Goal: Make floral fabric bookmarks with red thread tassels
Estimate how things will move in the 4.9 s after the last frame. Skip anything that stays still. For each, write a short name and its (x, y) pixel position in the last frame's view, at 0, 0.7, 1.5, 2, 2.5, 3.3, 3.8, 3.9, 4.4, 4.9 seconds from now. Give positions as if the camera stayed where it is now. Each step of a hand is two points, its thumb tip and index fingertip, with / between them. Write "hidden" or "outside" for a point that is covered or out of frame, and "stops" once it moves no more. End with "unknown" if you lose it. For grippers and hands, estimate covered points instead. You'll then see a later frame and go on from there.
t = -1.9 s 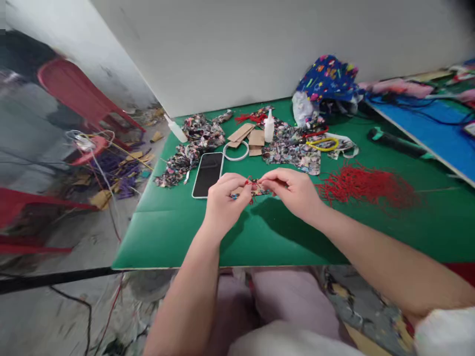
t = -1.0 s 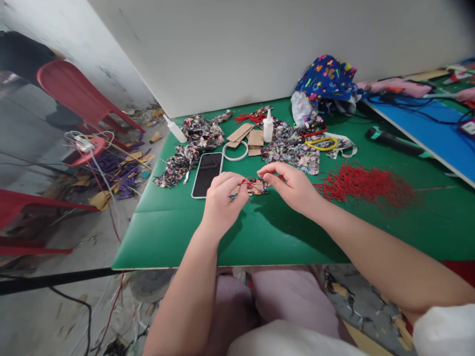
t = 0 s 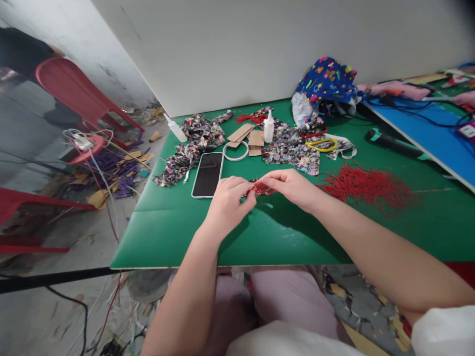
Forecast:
small red thread tassel: (257, 186) (255, 190) (261, 195) (255, 190) (255, 190) (260, 197) (257, 206) (256, 203) (252, 186) (255, 188)
left hand: (252, 191)/(256, 195) (253, 192)/(256, 194) (258, 197)/(268, 203) (256, 189)/(257, 201) (255, 191)/(254, 202) (258, 202)/(258, 211) (260, 198)/(260, 212) (256, 193)/(259, 206) (255, 183)/(255, 196) (255, 186)/(256, 200)
right hand: (261, 181)/(255, 187) (257, 197)/(257, 191) (266, 173)/(270, 186) (258, 187)/(257, 186) (260, 189)/(257, 191) (265, 194)/(264, 195) (263, 195)/(262, 195) (263, 192)/(261, 193) (257, 190)/(252, 185) (261, 188)/(258, 191)

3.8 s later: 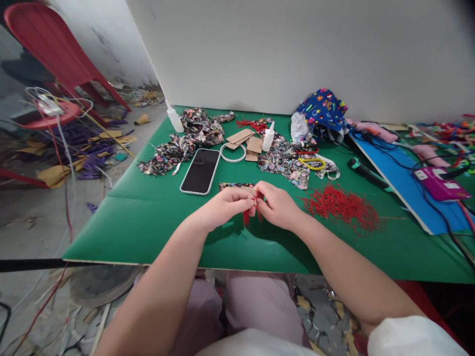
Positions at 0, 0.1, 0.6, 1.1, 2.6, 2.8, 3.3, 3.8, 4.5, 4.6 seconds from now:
small red thread tassel: (250, 210) (248, 206) (248, 190) (250, 192) (257, 186) (257, 186) (256, 186) (256, 183) stops
left hand: (255, 202)/(253, 216) (252, 197)/(252, 210) (251, 188)/(249, 200) (250, 190)/(248, 204) (259, 192)/(258, 192) (259, 190)/(264, 187) (257, 188)/(260, 186) (256, 186)/(258, 184) (257, 188)/(261, 184) (258, 187)/(261, 183)
right hand: (256, 200)/(255, 200) (257, 197)/(254, 198) (252, 194)/(248, 189) (255, 192)/(252, 195) (261, 187)/(261, 189) stops

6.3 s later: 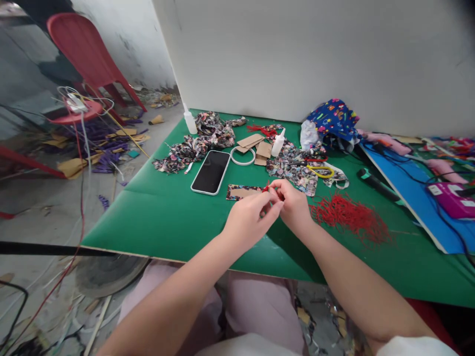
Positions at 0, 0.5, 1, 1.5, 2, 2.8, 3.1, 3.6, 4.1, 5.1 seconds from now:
left hand: (275, 202)/(276, 206) (263, 195)/(268, 191) (264, 192)/(265, 192) (262, 191)/(262, 191) (261, 192)/(261, 193) (265, 197)/(272, 181) (268, 193)/(275, 186) (264, 194)/(271, 190) (264, 193)/(266, 191) (264, 192)/(265, 190)

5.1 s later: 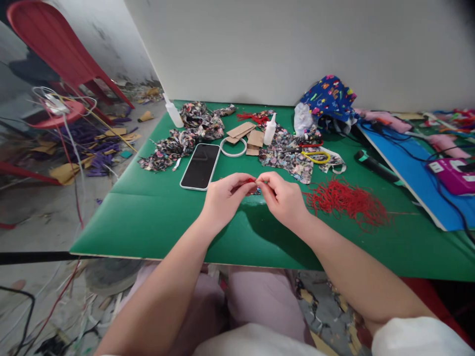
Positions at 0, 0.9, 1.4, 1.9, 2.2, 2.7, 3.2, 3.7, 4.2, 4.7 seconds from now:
left hand: (254, 184)/(255, 181) (257, 191)/(264, 185) (256, 188)/(257, 177) (255, 186)/(259, 178) (256, 188)/(260, 178) (259, 184)/(259, 177) (252, 186)/(259, 180) stops

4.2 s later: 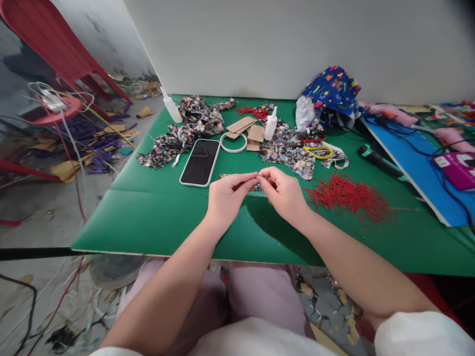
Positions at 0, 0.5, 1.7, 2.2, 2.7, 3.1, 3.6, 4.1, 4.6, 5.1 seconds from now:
small red thread tassel: (258, 176) (256, 177) (246, 170) (259, 180) (259, 178) (256, 179) stops
left hand: (257, 181)/(258, 175) (252, 180)/(257, 177) (245, 173)/(245, 172) (260, 183)/(259, 179) (262, 183)/(260, 181) (258, 180)/(258, 180) (252, 177)/(253, 178) (258, 182)/(255, 181) (260, 182)/(256, 181) (253, 177)/(251, 178)
right hand: (260, 179)/(258, 181) (259, 178)/(259, 182) (262, 172)/(258, 170) (260, 175)/(261, 179) (260, 176)/(263, 182) (256, 179)/(254, 177) (257, 184)/(254, 184) (258, 180)/(253, 179) (257, 178)/(259, 183) (257, 179)/(250, 179)

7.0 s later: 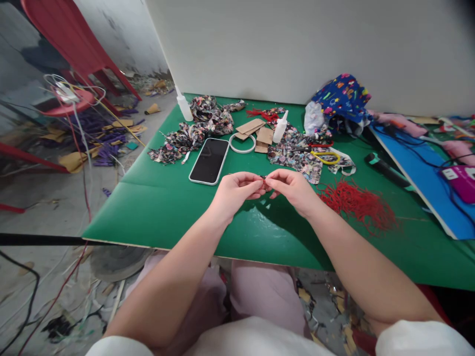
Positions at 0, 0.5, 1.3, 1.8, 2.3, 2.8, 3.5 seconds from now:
right hand: (267, 181)/(264, 184) (269, 184)/(262, 172) (270, 185)/(262, 184) (270, 182)/(267, 182) (271, 185)/(267, 184) (270, 186)/(265, 186) (266, 182)/(263, 182)

